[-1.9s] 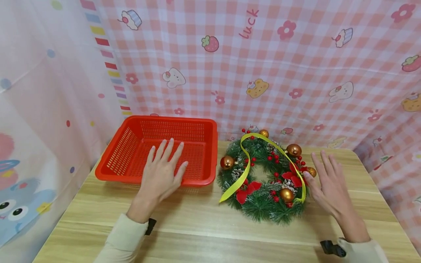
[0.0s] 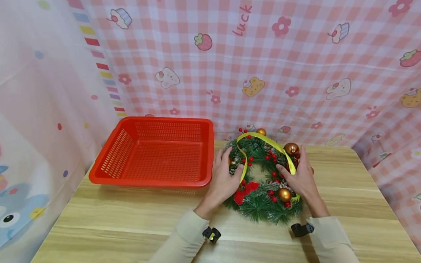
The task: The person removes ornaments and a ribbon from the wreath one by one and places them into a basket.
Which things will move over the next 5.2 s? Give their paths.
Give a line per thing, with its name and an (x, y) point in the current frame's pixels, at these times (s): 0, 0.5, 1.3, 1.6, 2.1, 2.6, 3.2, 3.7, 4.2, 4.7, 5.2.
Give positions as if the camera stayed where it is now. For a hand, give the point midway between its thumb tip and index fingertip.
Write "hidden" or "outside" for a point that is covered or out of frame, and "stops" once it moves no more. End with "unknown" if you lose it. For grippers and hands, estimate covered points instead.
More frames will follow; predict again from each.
shiny copper ball ornament: (230, 162) (229, 161) (230, 158) (233, 157) (238, 152) (243, 150) (241, 148) (236, 150) (242, 151) stops
left hand: (235, 154) (229, 154) (231, 154) (234, 153) (240, 148) (245, 147) (243, 146) (239, 148) (245, 149) stops

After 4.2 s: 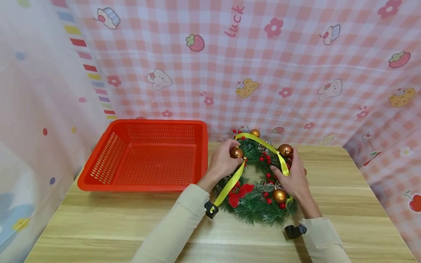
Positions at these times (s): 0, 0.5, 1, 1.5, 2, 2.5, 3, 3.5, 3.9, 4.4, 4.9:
shiny copper ball ornament: (237, 153) (239, 151) (237, 152) (240, 156) (242, 155) (241, 151) (237, 149) (222, 148) (209, 148) (190, 151) (173, 156)
left hand: (240, 151) (241, 148) (238, 148) (241, 147) (245, 145) (242, 145) (238, 143) (223, 141) (211, 142) (191, 145) (176, 150)

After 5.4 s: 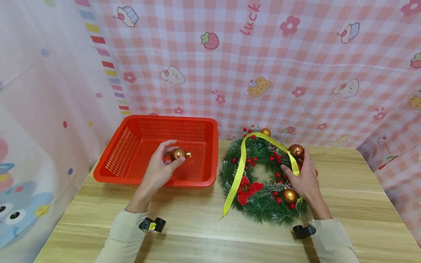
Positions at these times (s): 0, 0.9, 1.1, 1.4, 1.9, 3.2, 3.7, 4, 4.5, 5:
shiny copper ball ornament: (178, 155) (187, 169) (189, 172) (192, 176) stops
matte gold ball ornament: (289, 197) (289, 197) (289, 197) (289, 197) (289, 197) (289, 195) (286, 188) (282, 182) (278, 175) (275, 171)
left hand: (182, 149) (206, 153) (223, 160) (248, 171) (278, 181) (289, 186) (285, 181) (281, 174) (273, 166) (270, 164)

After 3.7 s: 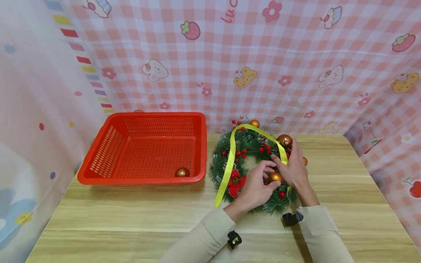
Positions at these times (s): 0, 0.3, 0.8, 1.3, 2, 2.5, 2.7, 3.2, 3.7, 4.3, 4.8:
matte gold ball ornament: (275, 179) (272, 173) (267, 166) (264, 163) (260, 160) (258, 160) (258, 159) (258, 159) (245, 155) (221, 150) (205, 149)
left hand: (274, 172) (270, 166) (262, 158) (259, 156) (256, 153) (254, 152) (254, 152) (253, 151) (240, 147) (218, 144) (201, 143)

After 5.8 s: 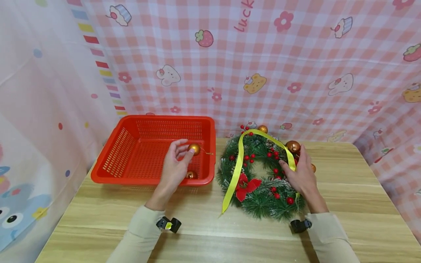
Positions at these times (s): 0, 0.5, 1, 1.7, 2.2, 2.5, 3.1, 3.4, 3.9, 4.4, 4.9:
matte gold ball ornament: (194, 149) (194, 150) (187, 140) stops
left hand: (191, 145) (191, 146) (193, 147) (217, 156) (219, 159) stops

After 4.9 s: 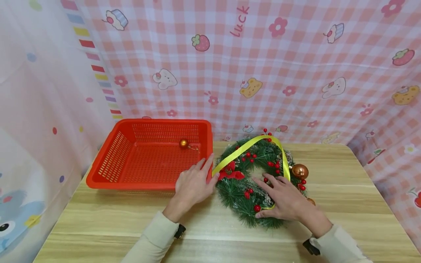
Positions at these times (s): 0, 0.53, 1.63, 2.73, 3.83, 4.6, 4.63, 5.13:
right hand: (250, 193) (241, 186) (270, 151) (266, 155) (270, 154) (262, 159) (262, 159) (267, 157)

